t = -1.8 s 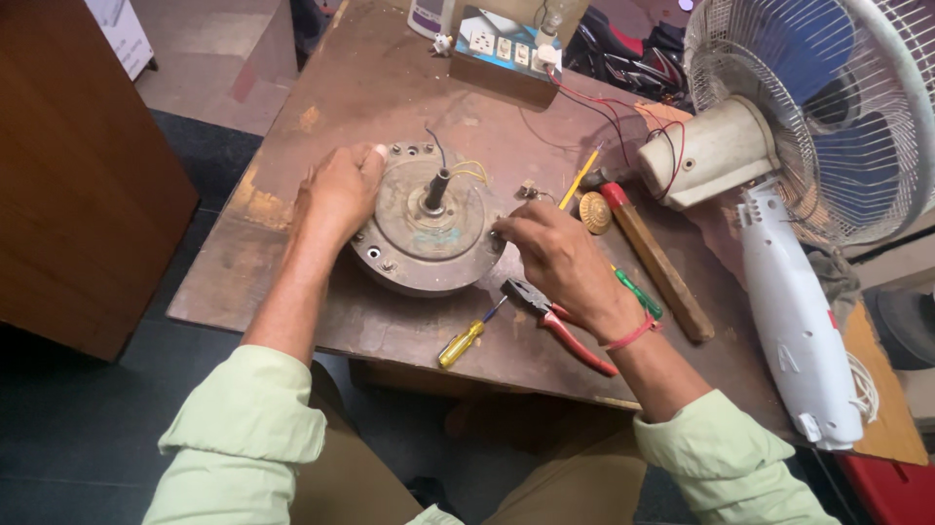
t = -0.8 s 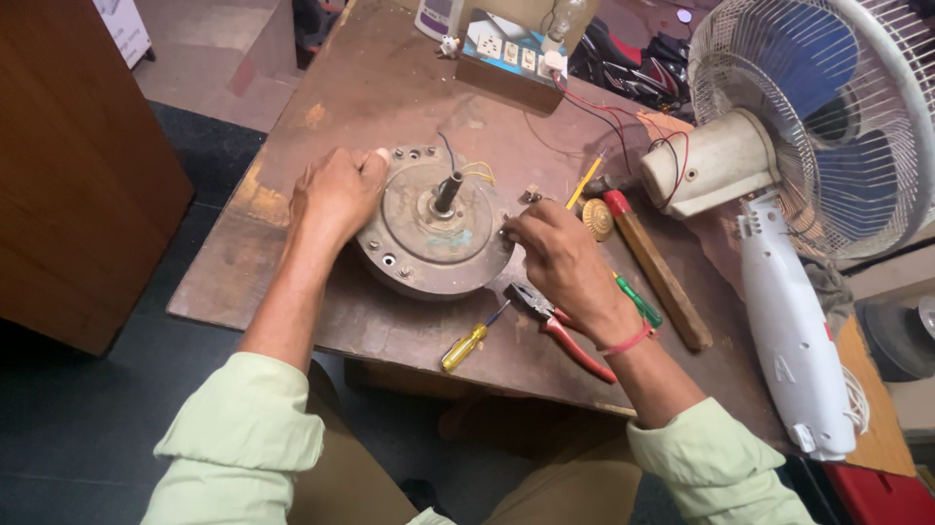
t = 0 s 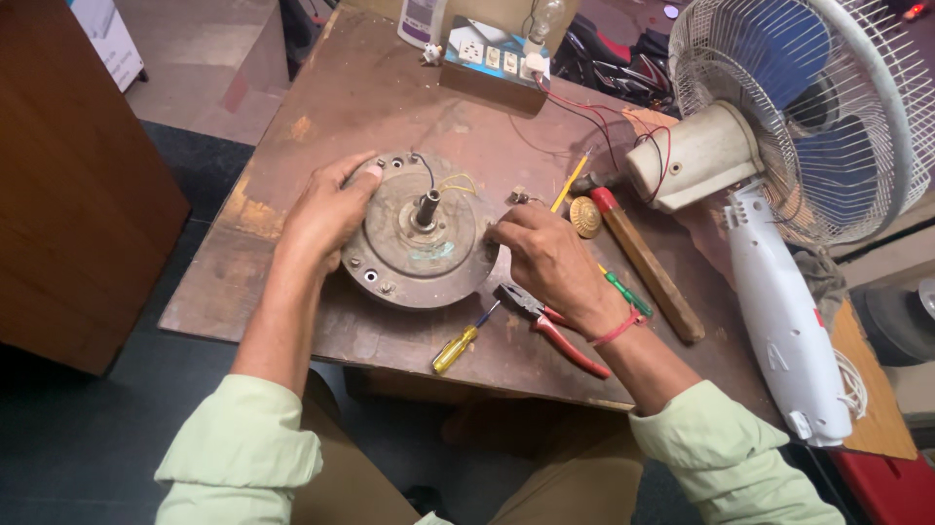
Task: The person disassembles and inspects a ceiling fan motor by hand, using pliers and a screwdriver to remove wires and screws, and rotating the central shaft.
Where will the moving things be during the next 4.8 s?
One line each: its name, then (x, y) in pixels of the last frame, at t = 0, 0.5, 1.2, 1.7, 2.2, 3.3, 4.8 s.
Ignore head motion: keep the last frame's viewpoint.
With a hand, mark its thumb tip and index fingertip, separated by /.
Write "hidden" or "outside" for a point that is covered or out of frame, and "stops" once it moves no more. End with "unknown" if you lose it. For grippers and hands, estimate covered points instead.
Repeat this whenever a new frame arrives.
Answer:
left hand: (378, 168)/(382, 154) (370, 176)/(362, 159) (363, 182)/(355, 161) (366, 186)/(365, 161) (362, 185)/(359, 161) (359, 185)/(358, 161) (368, 193)/(366, 173)
right hand: (521, 249)/(492, 240) (519, 241)/(488, 233) (501, 238)/(498, 234) (496, 237)/(512, 236) (516, 244)/(489, 235) (491, 234)/(504, 230) (500, 231)/(503, 230)

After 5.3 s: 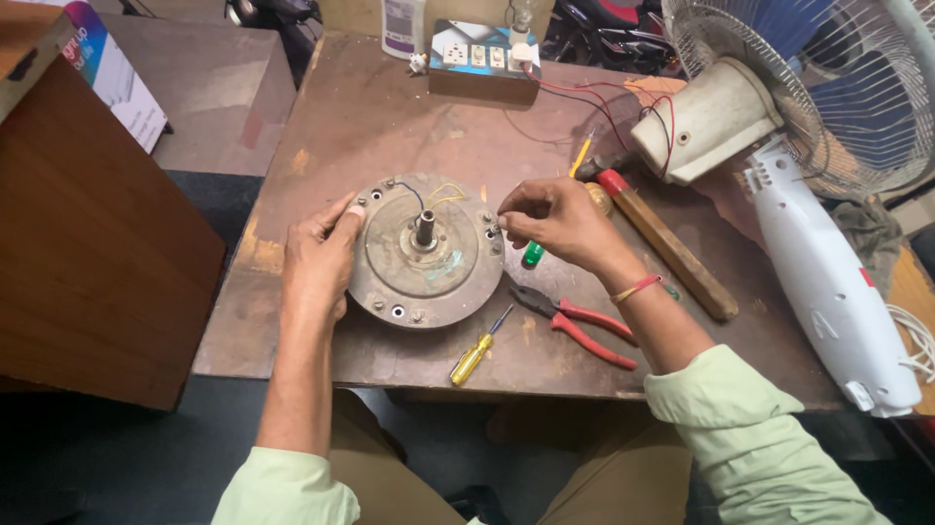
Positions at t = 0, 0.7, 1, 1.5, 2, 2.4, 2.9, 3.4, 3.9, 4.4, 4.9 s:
round grey ceiling fan motor: (424, 249) (422, 249) (405, 253) (387, 261) (377, 256) (370, 259) (413, 249) stops
small metal screw: hidden hidden hidden hidden hidden hidden hidden (537, 288) (490, 356) (484, 357) (481, 359)
left hand: (357, 212)/(356, 196) (355, 211)/(353, 194) (341, 213)/(338, 200) (326, 221)/(319, 205) (315, 221)/(313, 212) (310, 222)/(311, 214) (341, 212)/(337, 198) (456, 336)/(439, 309) (469, 372)/(463, 361) (466, 377)/(461, 368) (461, 380)/(459, 371)
right hand: (504, 221)/(501, 220) (502, 233)/(497, 231) (495, 242)/(494, 234) (494, 230)/(488, 223) (516, 240)/(508, 227) (498, 233)/(491, 230) (526, 230)/(510, 217) (548, 302)/(552, 288) (533, 360)/(534, 343) (517, 362)/(518, 348) (520, 364)/(518, 351)

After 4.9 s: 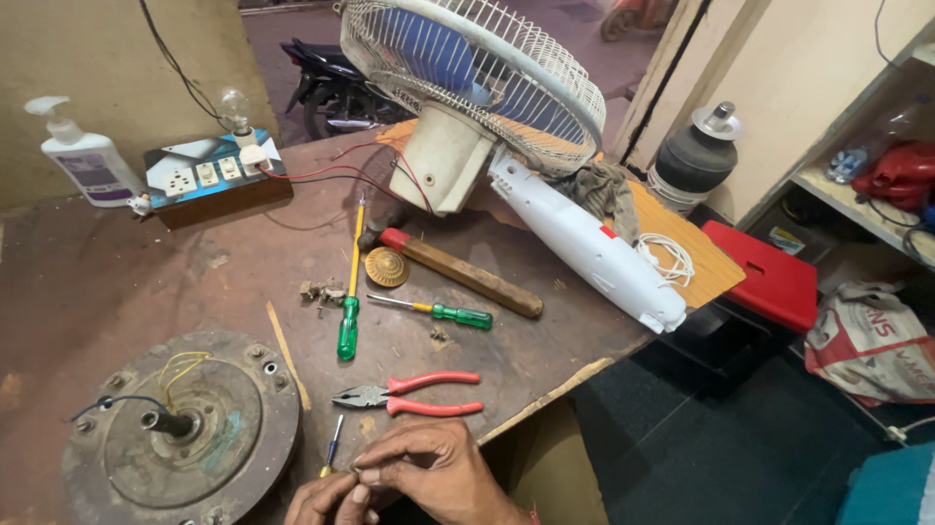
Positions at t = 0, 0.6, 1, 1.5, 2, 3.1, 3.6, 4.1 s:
small metal screw: (355, 471) (367, 470) (374, 469) (384, 468) (379, 464) hidden (431, 437) (449, 444)
left hand: (360, 489)/(354, 482) (364, 487)/(368, 472) (360, 496)/(369, 482) (380, 489)/(384, 476) (375, 478)/(376, 477) (438, 480)/(445, 466) (399, 484)/(405, 475) (409, 512)/(410, 502)
right hand: (373, 477)/(365, 465) (403, 480)/(371, 476) (403, 486)/(378, 476) (399, 472)/(391, 459) (417, 469)/(402, 460) (474, 383)/(460, 376) (459, 412)/(449, 401) (491, 423)/(469, 411)

